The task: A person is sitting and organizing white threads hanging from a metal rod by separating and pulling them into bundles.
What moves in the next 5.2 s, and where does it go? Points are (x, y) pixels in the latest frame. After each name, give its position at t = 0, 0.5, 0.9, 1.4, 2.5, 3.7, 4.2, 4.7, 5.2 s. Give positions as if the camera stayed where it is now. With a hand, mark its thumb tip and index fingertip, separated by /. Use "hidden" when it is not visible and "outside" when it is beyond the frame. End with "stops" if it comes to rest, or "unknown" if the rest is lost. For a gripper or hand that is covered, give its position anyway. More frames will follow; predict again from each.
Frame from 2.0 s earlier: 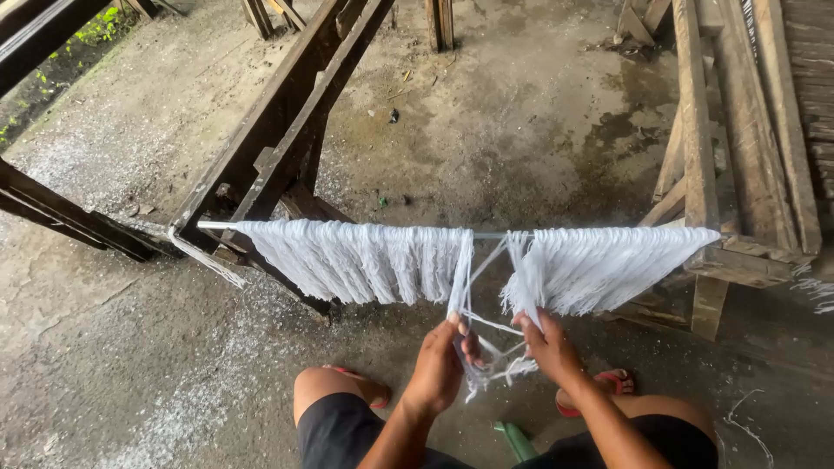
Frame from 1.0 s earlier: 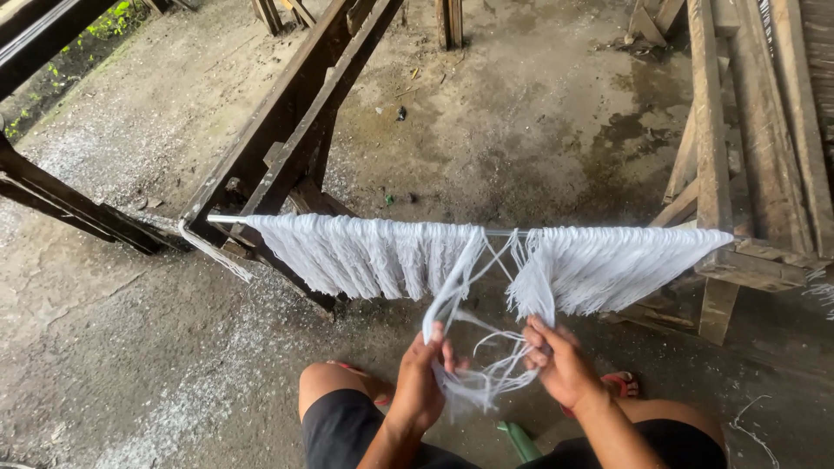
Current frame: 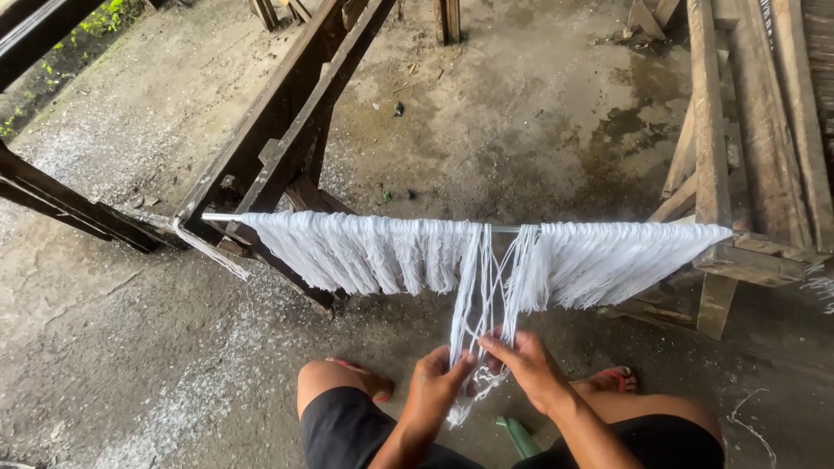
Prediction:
white thread bundle: (487, 300) (489, 301) (490, 303) (492, 300) (502, 304) (499, 300) (524, 296) (506, 301) (522, 296)
left hand: (474, 354)/(476, 363) (478, 366)/(471, 377) (477, 372)/(476, 378) (481, 380)/(479, 385) (494, 344)/(491, 357) (488, 357)/(485, 368) (434, 331)/(443, 321) (477, 350)/(472, 359) (445, 326)/(445, 318)
right hand: (481, 343)/(481, 351) (489, 356)/(487, 362) (499, 354)/(491, 346) (523, 343)/(513, 330) (490, 358)/(493, 361) (512, 335)/(498, 344) (542, 332)/(543, 347) (482, 344)/(480, 349) (518, 338)/(524, 319)

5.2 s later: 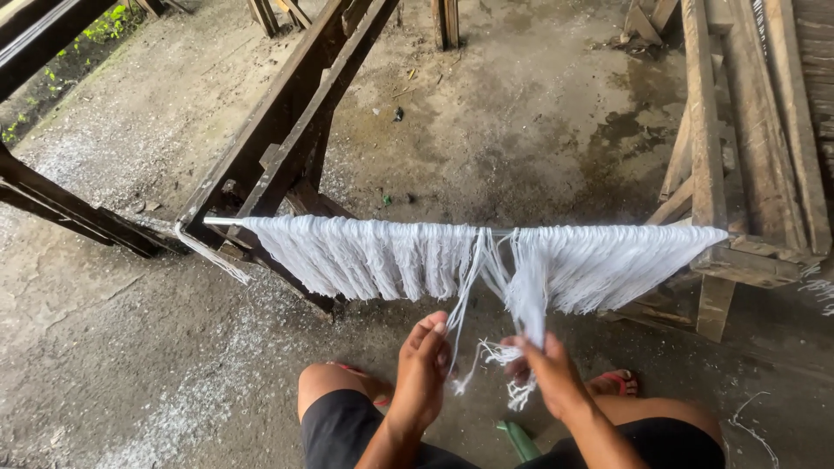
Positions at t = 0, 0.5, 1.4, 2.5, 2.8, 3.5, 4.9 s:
white thread bundle: (519, 297) (507, 300) (508, 301) (514, 306) (581, 295) (452, 251) (441, 274)
left hand: (443, 326)/(443, 319) (465, 368)/(462, 374) (475, 372)/(464, 382) (492, 408)/(495, 431) (480, 400)/(473, 413) (433, 233)/(449, 220) (448, 350)/(461, 344)
right hand: (516, 339)/(521, 320) (504, 339)/(508, 361) (496, 340)/(493, 361) (501, 356)/(479, 350) (601, 349)/(597, 346) (457, 242)/(453, 240) (530, 395)/(515, 402)

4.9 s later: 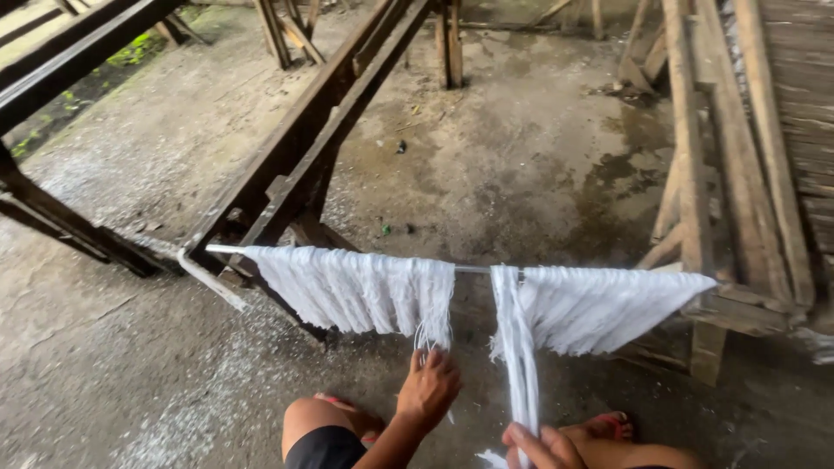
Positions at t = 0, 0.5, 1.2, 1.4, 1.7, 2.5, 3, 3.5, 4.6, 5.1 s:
white thread bundle: (519, 358) (502, 352) (479, 348) (483, 349) (488, 347) (490, 345) (484, 345) (491, 349) (499, 339) (490, 340)
left hand: (441, 390)/(454, 384) (511, 396)/(508, 405) (460, 384)/(452, 402) (481, 397)/(486, 392) (486, 390)/(483, 393) (474, 367)/(477, 369) (474, 384)/(478, 390) (487, 387)/(495, 401) (500, 376)/(501, 384) (475, 362)/(473, 371)
right hand: (523, 441)/(508, 448) (519, 393)/(511, 390) (570, 373)/(568, 382) (513, 406)/(500, 385) (511, 397)/(509, 398) (555, 377)/(543, 371) (539, 379)/(538, 380) (512, 395)/(504, 399) (516, 376)/(515, 386) (537, 371)/(530, 374)

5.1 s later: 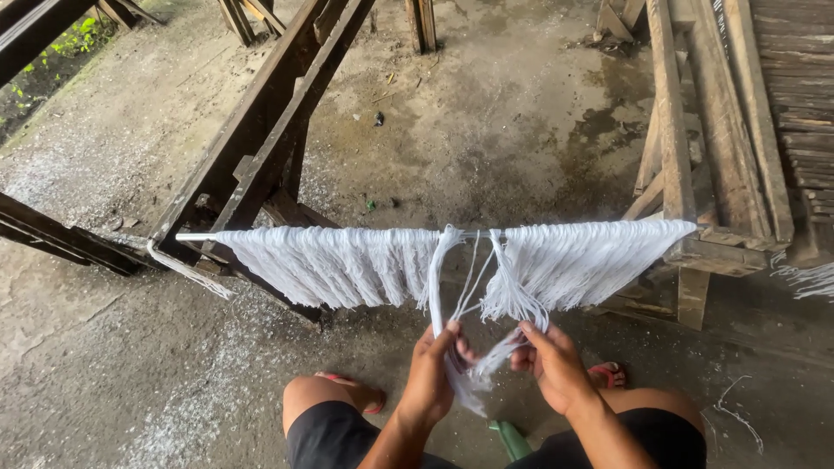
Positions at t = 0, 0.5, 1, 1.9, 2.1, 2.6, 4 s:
left hand: (461, 325)/(459, 334) (494, 342)/(492, 355) (458, 354)/(465, 365) (461, 355)/(462, 366) (459, 355)/(457, 364) (463, 331)/(465, 343) (475, 360)/(473, 365)
right hand: (524, 329)/(518, 332) (496, 357)/(494, 355) (542, 342)/(528, 334) (473, 348)/(470, 346) (472, 343)/(472, 344) (472, 343)/(471, 354) (471, 373)/(474, 375)

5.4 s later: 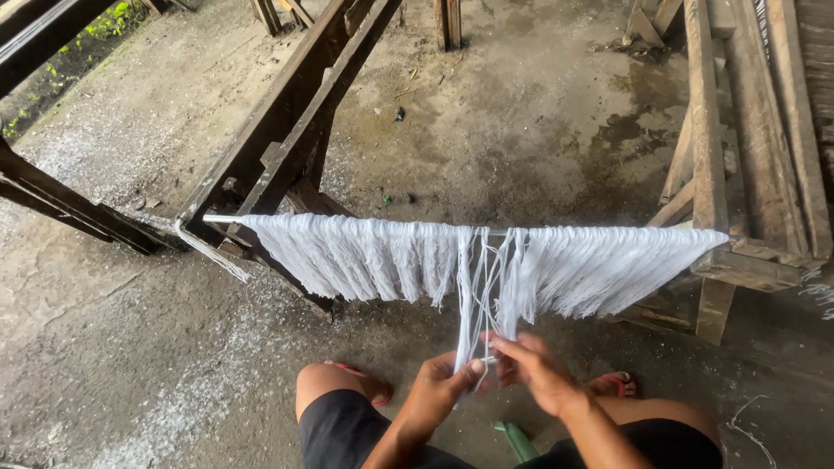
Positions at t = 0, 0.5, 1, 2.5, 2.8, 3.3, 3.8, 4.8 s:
white thread bundle: (486, 302) (487, 304) (508, 295) (513, 298) (491, 305) (530, 295) (504, 309) (522, 307)
left hand: (478, 360)/(484, 372) (471, 354)/(479, 377) (422, 339)/(437, 340) (462, 350)/(467, 361) (458, 360)/(473, 372) (433, 358)/(440, 361) (468, 375)/(460, 388) (452, 385)/(440, 393)
right hand: (496, 346)/(485, 342) (477, 352)/(481, 361) (545, 337)/(544, 346) (558, 349)/(545, 345) (483, 356)/(485, 348) (553, 338)/(543, 331) (492, 373)/(487, 386) (529, 364)/(530, 358)

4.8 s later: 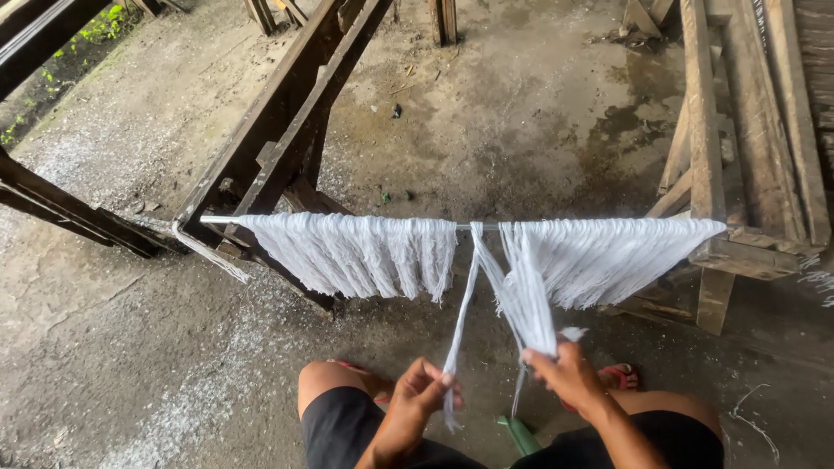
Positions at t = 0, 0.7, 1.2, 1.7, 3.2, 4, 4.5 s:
white thread bundle: (519, 300) (523, 298) (502, 307) (510, 304) (517, 301) (516, 303) (509, 305)
left hand: (451, 379)/(439, 387) (439, 374)/(428, 384) (482, 362)/(477, 369) (481, 368)/(475, 380) (495, 364)/(493, 374) (460, 364)/(476, 371) (468, 379)/(469, 367)
right hand: (527, 356)/(528, 351) (536, 352)/(534, 355) (493, 373)/(488, 375) (505, 369)/(510, 377) (530, 367)/(527, 369) (509, 367)/(510, 377) (500, 372)/(490, 366)

